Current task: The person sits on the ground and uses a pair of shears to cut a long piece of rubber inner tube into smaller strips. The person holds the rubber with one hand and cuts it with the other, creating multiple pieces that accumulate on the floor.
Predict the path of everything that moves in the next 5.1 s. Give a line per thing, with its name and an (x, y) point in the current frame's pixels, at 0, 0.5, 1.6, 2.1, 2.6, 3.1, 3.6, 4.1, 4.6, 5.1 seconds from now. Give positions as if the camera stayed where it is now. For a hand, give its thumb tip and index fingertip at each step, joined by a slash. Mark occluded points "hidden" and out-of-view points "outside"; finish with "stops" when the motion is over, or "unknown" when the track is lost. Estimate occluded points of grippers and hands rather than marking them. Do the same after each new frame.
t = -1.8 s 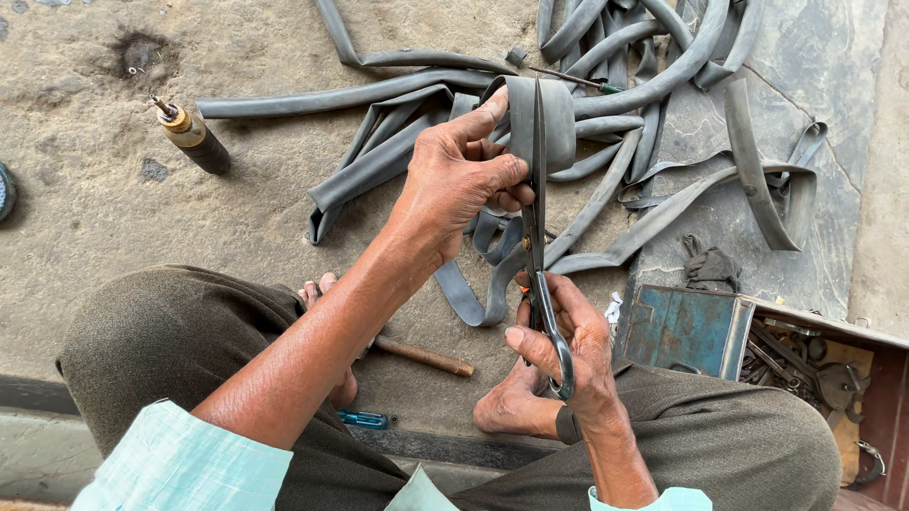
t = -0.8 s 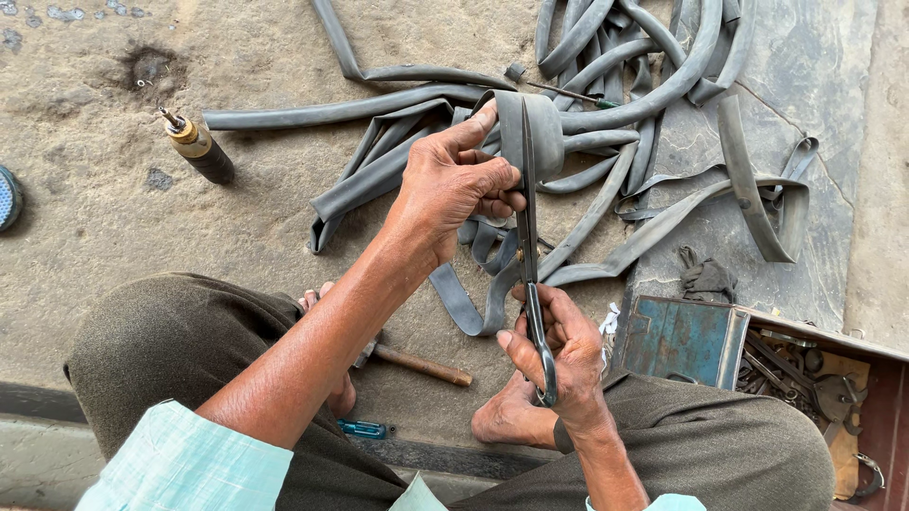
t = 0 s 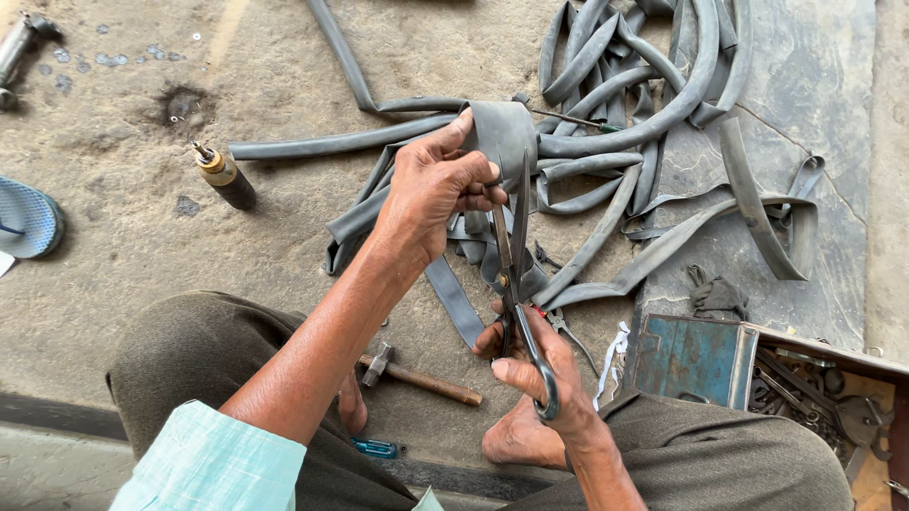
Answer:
large black-handled metal shears: (511, 284) (655, 187) (636, 185) (629, 187) (594, 274) (532, 319) (536, 288) (543, 270) stops
long flat gray rubber inner tube piece: (503, 142) (542, 209) (547, 257) (544, 253) (534, 157) (532, 134) (550, 156) (553, 157) (552, 166) (554, 169)
left hand: (491, 168)/(472, 116) (521, 219)/(531, 191) (534, 240)/(512, 234) (529, 230)/(525, 246) (518, 174)/(528, 145) (518, 149)/(523, 118) (540, 185)/(539, 114) (544, 198)/(554, 130) (539, 209)/(550, 121) (540, 213)/(548, 124)
right hand: (504, 364)/(498, 306) (576, 272)/(611, 222) (583, 261)/(609, 221) (577, 270)/(605, 220) (570, 364)/(567, 291) (531, 412)/(522, 337) (520, 382)/(523, 306) (523, 363)/(533, 298) (515, 358)/(529, 291) (515, 359)/(527, 298)

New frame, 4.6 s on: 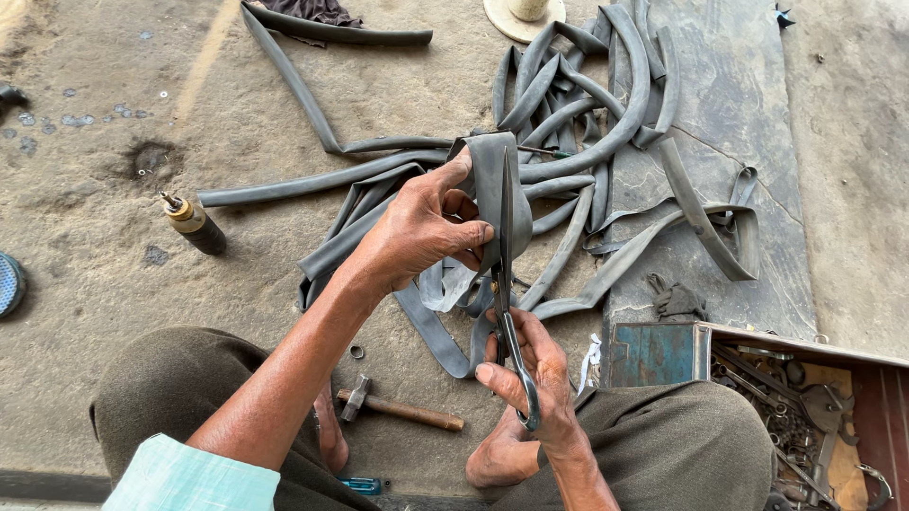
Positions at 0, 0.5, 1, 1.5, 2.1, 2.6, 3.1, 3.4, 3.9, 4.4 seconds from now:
large black-handled metal shears: (501, 288) (501, 292) (500, 294) (488, 302) (495, 291) (498, 292) (496, 296) (491, 305) (502, 293) (505, 297)
long flat gray rubber inner tube piece: (498, 193) (501, 196) (499, 197) (485, 201) (492, 193) (498, 195) (495, 200) (487, 193) (510, 210) (509, 211)
left hand: (491, 231)/(494, 156) (492, 234)/(493, 158) (490, 234)/(490, 160) (471, 188)/(472, 180) (482, 215)/(480, 145) (486, 219)/(486, 155) (479, 210)/(487, 169) (465, 182)/(479, 162) (496, 224)/(486, 160) (496, 227)/(492, 171)
right hand: (484, 373)/(495, 312) (485, 375)/(494, 319) (479, 371)/(495, 324) (468, 377)/(485, 331) (474, 374)/(488, 316) (475, 370)/(489, 319) (473, 370)/(491, 324) (472, 381)/(489, 332) (482, 374)/(494, 316) (482, 370)/(495, 324)

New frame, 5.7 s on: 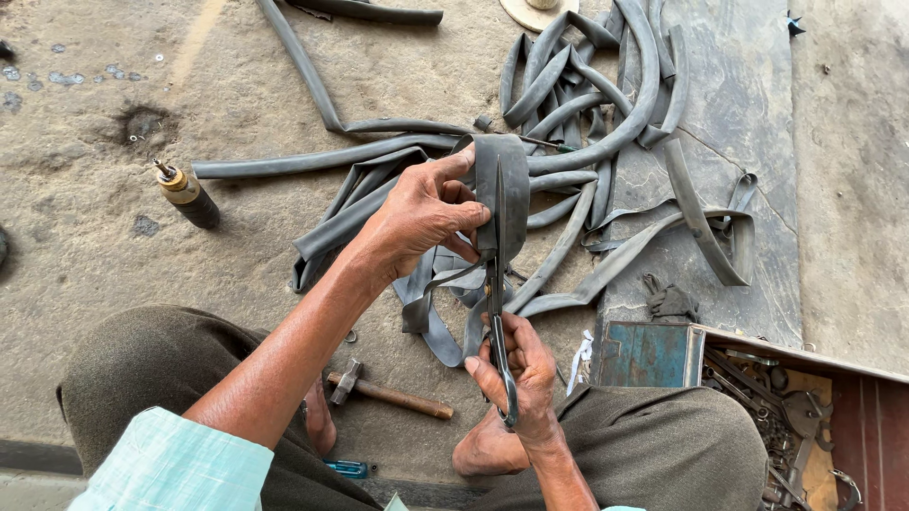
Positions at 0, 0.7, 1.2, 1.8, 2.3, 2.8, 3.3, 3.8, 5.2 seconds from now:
left hand: (489, 210)/(497, 164) (492, 230)/(496, 166) (473, 194)/(481, 172) (482, 213)/(470, 154) (473, 201)/(485, 168) (487, 215)/(487, 157) (481, 212)/(484, 164) (489, 218)/(494, 166) (487, 213)/(484, 157)

